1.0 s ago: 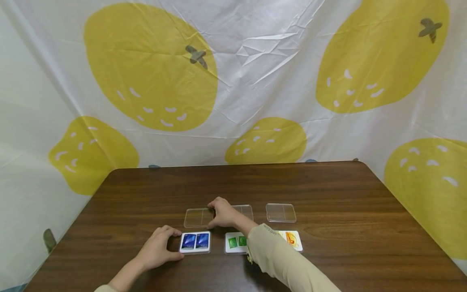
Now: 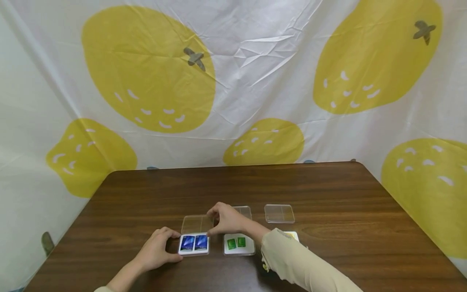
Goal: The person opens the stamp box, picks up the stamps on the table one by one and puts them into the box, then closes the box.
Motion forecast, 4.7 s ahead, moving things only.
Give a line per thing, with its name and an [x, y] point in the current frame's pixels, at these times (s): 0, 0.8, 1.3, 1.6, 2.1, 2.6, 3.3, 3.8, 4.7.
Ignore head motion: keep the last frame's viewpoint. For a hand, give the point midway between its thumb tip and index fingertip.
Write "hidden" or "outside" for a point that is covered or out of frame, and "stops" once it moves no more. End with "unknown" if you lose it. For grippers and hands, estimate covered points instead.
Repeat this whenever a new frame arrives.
clear plastic box lid: [197, 225] [195, 241] stops
right hand: [211, 222] [209, 237] [209, 238] [208, 238] [208, 239] [211, 234] [239, 218] [248, 211] [249, 212]

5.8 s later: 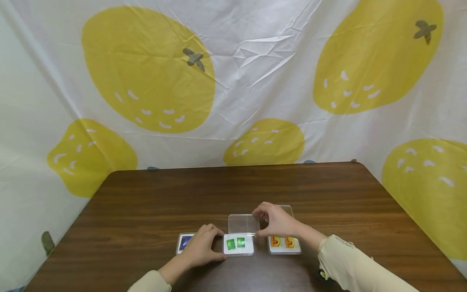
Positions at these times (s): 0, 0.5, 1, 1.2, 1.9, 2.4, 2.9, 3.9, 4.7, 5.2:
clear plastic box lid: [244, 224] [243, 239] [239, 244] stops
left hand: [228, 240] [228, 240] [227, 240] [228, 240] [228, 240] [229, 240] [251, 233] [269, 236] stops
right hand: [256, 221] [255, 233] [250, 237] [249, 237] [250, 238] [252, 235] [266, 218] [286, 209] [287, 212] [290, 215]

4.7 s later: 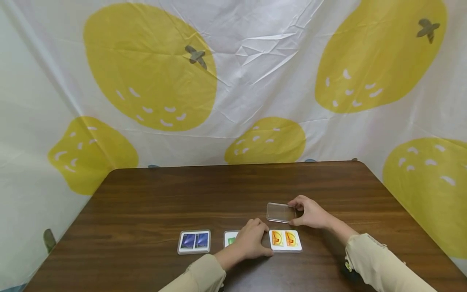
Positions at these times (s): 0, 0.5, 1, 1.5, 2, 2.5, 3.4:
clear plastic box lid: [282, 213] [285, 217] [287, 226] [288, 238] [285, 240] [286, 240] hidden
right hand: [288, 211] [291, 214] [294, 222] [294, 232] [292, 234] [291, 235] unknown

